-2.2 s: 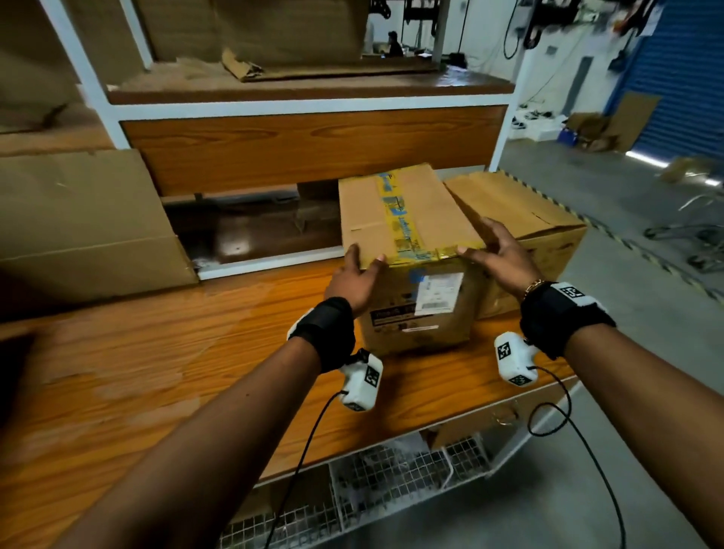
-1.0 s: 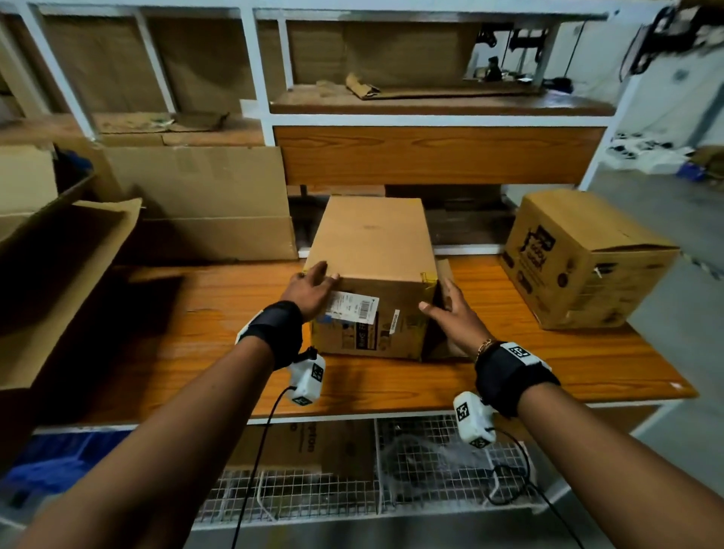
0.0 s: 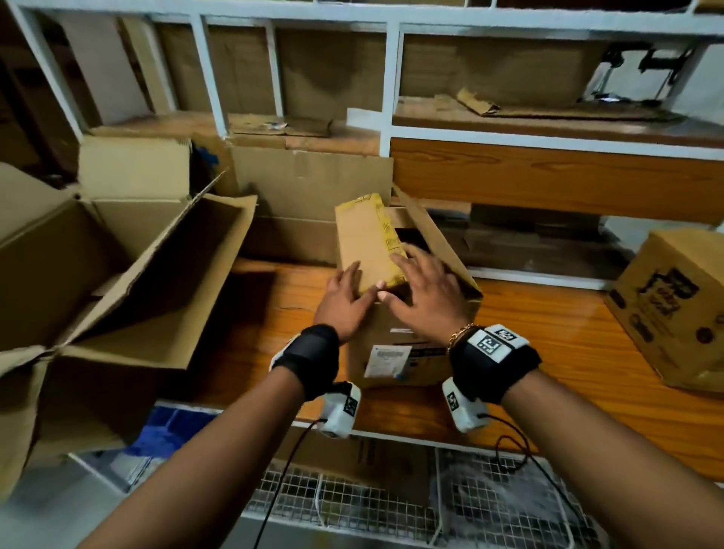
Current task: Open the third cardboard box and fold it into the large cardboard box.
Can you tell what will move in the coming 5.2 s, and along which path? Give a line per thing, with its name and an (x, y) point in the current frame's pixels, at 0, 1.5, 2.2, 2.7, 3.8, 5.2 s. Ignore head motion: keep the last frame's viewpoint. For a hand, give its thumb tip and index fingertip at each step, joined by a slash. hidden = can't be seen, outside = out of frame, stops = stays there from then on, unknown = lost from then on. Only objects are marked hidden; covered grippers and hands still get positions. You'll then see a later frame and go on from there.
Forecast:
brown cardboard box with yellow tape and white label: (402, 297) (405, 299) (410, 297) (404, 297) (380, 285) (389, 297)
left hand: (378, 284)/(355, 264) (380, 297)/(349, 274) (341, 253)/(351, 268) (371, 315)/(348, 291) (400, 348)/(383, 310) (392, 338)/(363, 325)
right hand: (383, 291)/(392, 254) (453, 286)/(458, 267) (473, 261)/(463, 267) (437, 329)/(450, 312) (392, 339)/(399, 305) (427, 332)/(449, 311)

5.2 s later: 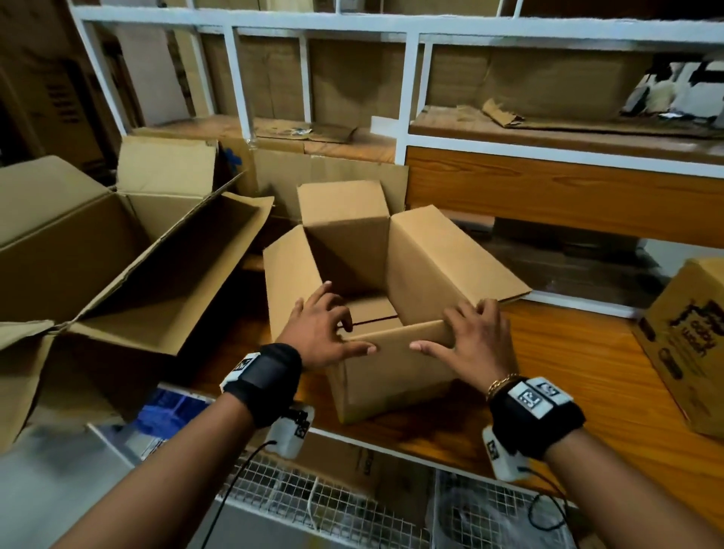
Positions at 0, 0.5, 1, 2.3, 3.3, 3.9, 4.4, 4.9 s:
brown cardboard box with yellow tape and white label: (379, 303) (375, 301) (381, 303) outside outside (26, 240) (37, 254) (35, 248)
left hand: (375, 345)/(352, 330) (353, 339)/(325, 324) (355, 326)/(329, 296) outside outside outside outside outside
right hand: (413, 343)/(442, 324) (450, 318)/(463, 299) (435, 317)/(448, 283) (63, 97)/(129, 10) outside/(89, 171) (51, 249)/(110, 216) (32, 270)/(108, 241) (37, 272)/(109, 239)

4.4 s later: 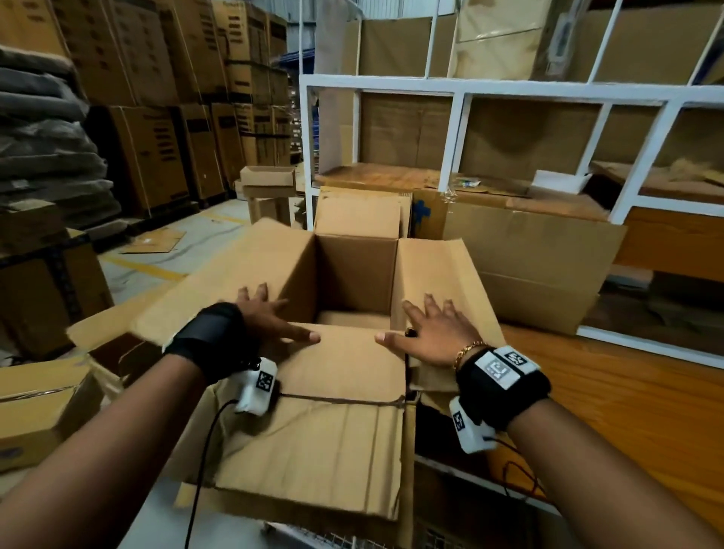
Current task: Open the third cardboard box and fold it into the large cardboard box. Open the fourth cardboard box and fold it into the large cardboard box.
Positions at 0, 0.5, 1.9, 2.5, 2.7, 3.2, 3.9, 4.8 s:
brown cardboard box with yellow tape and white label: (353, 311) (349, 306) hidden hidden hidden hidden hidden outside
left hand: (316, 335)/(289, 298) (316, 335)/(289, 300) outside outside outside outside outside outside
right hand: (379, 332)/(404, 300) (380, 335)/(405, 298) outside outside outside outside outside outside

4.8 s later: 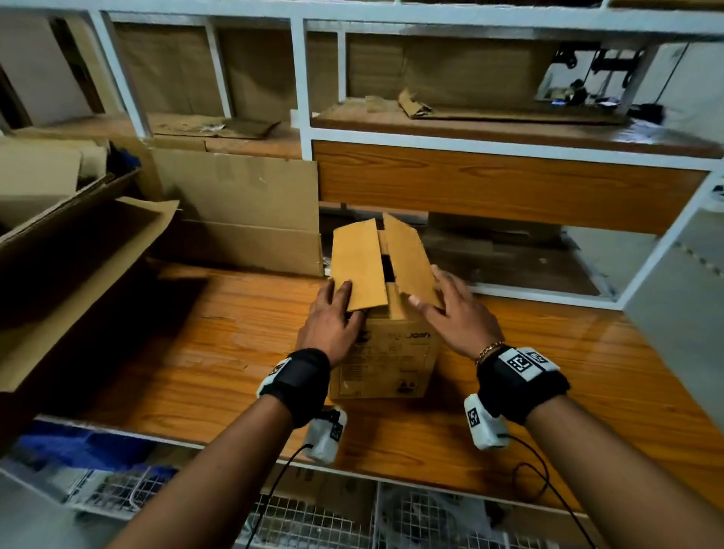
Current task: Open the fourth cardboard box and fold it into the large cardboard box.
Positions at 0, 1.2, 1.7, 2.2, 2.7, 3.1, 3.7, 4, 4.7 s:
small yellow-brown printed cardboard box: (385, 311) (386, 315) (389, 308) (390, 310) (367, 305) (367, 312) (371, 316) (338, 314) (325, 317)
left hand: (361, 307)/(345, 277) (360, 316)/(331, 292) (346, 294)/(329, 272) (363, 336)/(354, 316) (387, 318)/(375, 306) (376, 335)/(356, 335) (357, 332)/(341, 329) (308, 303)/(303, 289) (298, 315)/(285, 315)
right hand: (415, 297)/(436, 263) (423, 308)/(430, 287) (425, 229)/(419, 246) (421, 341)/(424, 326) (409, 342)/(403, 311) (411, 317)/(410, 260) (446, 277)/(456, 291) (393, 312)/(416, 339) (385, 298)/(400, 275)

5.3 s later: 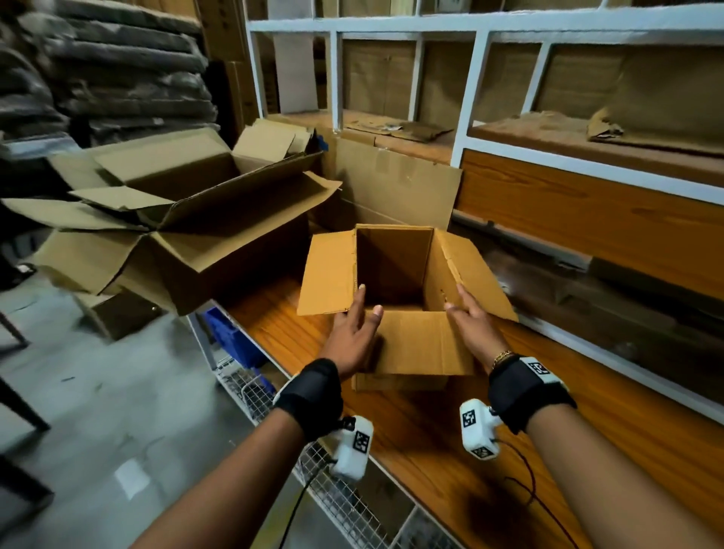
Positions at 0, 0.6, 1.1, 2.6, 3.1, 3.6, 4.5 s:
small yellow-brown printed cardboard box: (398, 308) (357, 255) (180, 82) (146, 123) (168, 167) stops
left hand: (378, 306)/(362, 285) (332, 269)/(307, 239) (139, 117)/(108, 66) (117, 118)/(124, 101) (143, 171)/(158, 161) (129, 185)/(150, 170) (131, 180)/(148, 169)
right hand: (449, 298)/(458, 279) (399, 266)/(418, 239) (228, 118)/(262, 76) (154, 125)/(189, 115) (178, 174)/(211, 166) (176, 191)/(211, 189) (171, 189)/(214, 184)

